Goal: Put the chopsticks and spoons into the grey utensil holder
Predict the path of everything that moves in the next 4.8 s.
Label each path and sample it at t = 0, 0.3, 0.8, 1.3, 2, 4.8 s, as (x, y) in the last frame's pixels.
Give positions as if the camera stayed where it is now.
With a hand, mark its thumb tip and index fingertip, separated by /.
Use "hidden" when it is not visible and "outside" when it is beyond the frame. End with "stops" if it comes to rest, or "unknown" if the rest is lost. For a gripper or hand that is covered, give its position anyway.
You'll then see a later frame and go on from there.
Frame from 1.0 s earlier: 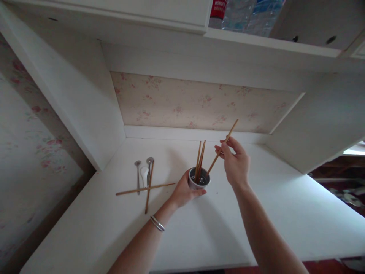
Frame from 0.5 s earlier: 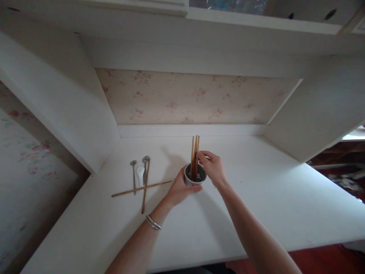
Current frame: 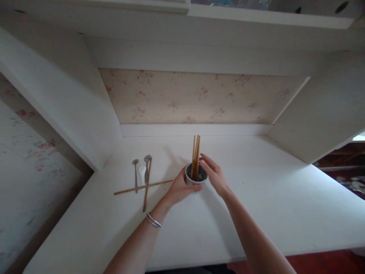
wooden chopstick: (144, 186) (144, 186) (144, 187) (167, 147) (194, 157) hidden
wooden chopstick: (147, 184) (147, 184) (147, 184) (147, 184) (147, 184) (151, 192)
left hand: (203, 188)/(197, 165) (204, 190)/(199, 169) (159, 187)/(161, 186) (175, 145)/(175, 141) (197, 154)/(198, 153) (201, 192)/(190, 165)
right hand: (201, 162)/(199, 155) (193, 184)/(199, 163) (194, 184)/(200, 164) (195, 184)/(201, 164) (194, 184)/(201, 164) (152, 175)/(154, 180)

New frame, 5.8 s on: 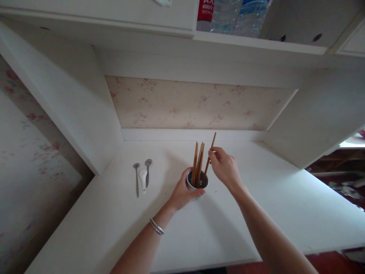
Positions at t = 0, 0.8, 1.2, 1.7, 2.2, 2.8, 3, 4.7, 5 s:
wooden chopstick: (210, 155) (202, 163) hidden hidden hidden hidden hidden hidden hidden
small metal spoon: (137, 177) (137, 177) (137, 177) (137, 179) (128, 172) (191, 159) (190, 162) hidden hidden
large metal spoon: (148, 170) (148, 170) (148, 170) (148, 170) (148, 170) (148, 170) (148, 170) (148, 174) (159, 169)
left hand: (206, 192)/(194, 168) (205, 192)/(194, 167) (203, 192)/(192, 167) (141, 165)/(135, 167) (132, 164)/(129, 170) (192, 155)/(190, 164) (194, 165)/(193, 171) unknown
right hand: (211, 152)/(209, 150) (204, 170)/(197, 166) (203, 189)/(199, 170) (201, 188)/(200, 171) (202, 188)/(200, 171) (202, 189)/(200, 171) (203, 188)/(200, 171) (144, 171)/(149, 168) unknown

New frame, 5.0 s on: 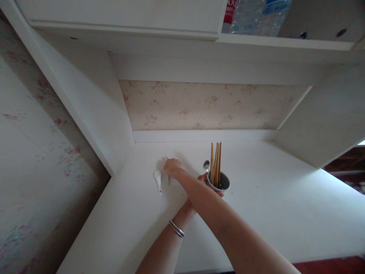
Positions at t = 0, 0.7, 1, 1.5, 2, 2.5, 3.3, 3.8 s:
grey perforated utensil holder: hidden (213, 185) (218, 185) (218, 186) (219, 185) (220, 186) (222, 187) (223, 188)
large metal spoon: (174, 171) (214, 155) (235, 163) (227, 171) (226, 171) (228, 171) stops
white ceramic spoon: (157, 179) (157, 179) (157, 179) (157, 179) (157, 179) (158, 177) (216, 169) (221, 183)
bunch of wooden chopsticks: hidden (215, 176) (219, 164) (220, 163) (220, 164) (222, 163) (223, 159) (222, 160)

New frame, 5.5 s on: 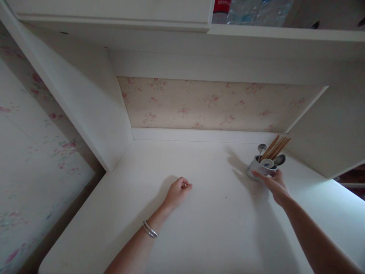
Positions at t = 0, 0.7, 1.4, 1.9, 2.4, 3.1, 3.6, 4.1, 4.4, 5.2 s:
left hand: (191, 185)/(189, 187) (185, 178)/(188, 184) (188, 182)/(191, 187) stops
right hand: (253, 171)/(265, 164) (188, 184)/(181, 179) (191, 189)/(185, 182) stops

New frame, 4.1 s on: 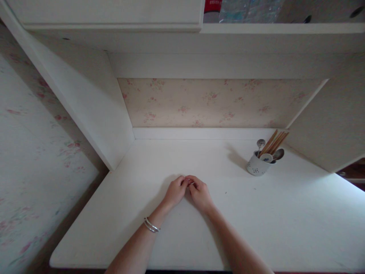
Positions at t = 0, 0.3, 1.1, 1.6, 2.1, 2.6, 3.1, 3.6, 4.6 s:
grey perforated utensil holder: (259, 164) (259, 164) (259, 164) (259, 164) (259, 164) (259, 164) (259, 164) (243, 164) (193, 205)
small metal spoon: (260, 145) (260, 145) (260, 145) (260, 145) (260, 145) (260, 145) (260, 145) (237, 144) hidden
large metal spoon: (277, 155) (277, 155) (277, 155) (277, 155) (277, 155) (277, 155) (277, 155) (255, 150) hidden
white ceramic spoon: (266, 158) (266, 158) (266, 158) (266, 158) (266, 158) (266, 158) (266, 158) (247, 155) (167, 173)
bunch of wooden chopsticks: (274, 143) (274, 143) (274, 143) (274, 143) (274, 143) (274, 143) (274, 143) (246, 140) (164, 178)
left hand: (188, 178)/(190, 183) (188, 178)/(190, 183) (188, 178)/(190, 183) (188, 178)/(190, 182) (188, 178)/(190, 183) (188, 179)/(190, 185) (188, 180)/(189, 186) (185, 173)/(186, 172) (169, 168)/(168, 167)
right hand: (191, 185)/(184, 179) (191, 185)/(184, 180) (191, 185)/(184, 179) (191, 185)/(184, 179) (191, 185)/(184, 179) (197, 185)/(195, 176) (252, 169)/(278, 169) (235, 165)/(245, 162) (197, 189)/(186, 200)

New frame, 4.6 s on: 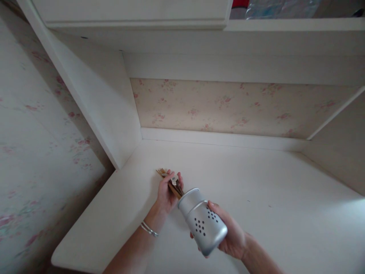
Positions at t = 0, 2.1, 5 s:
grey perforated utensil holder: (202, 222) (210, 181) (183, 145)
white ceramic spoon: (175, 180) hidden (149, 157)
bunch of wooden chopsticks: (171, 185) (155, 160) (155, 160)
left hand: (176, 174)/(175, 172) (150, 156)/(146, 153) (187, 185)/(187, 186)
right hand: (206, 201)/(193, 212) (209, 183)/(208, 175) unknown

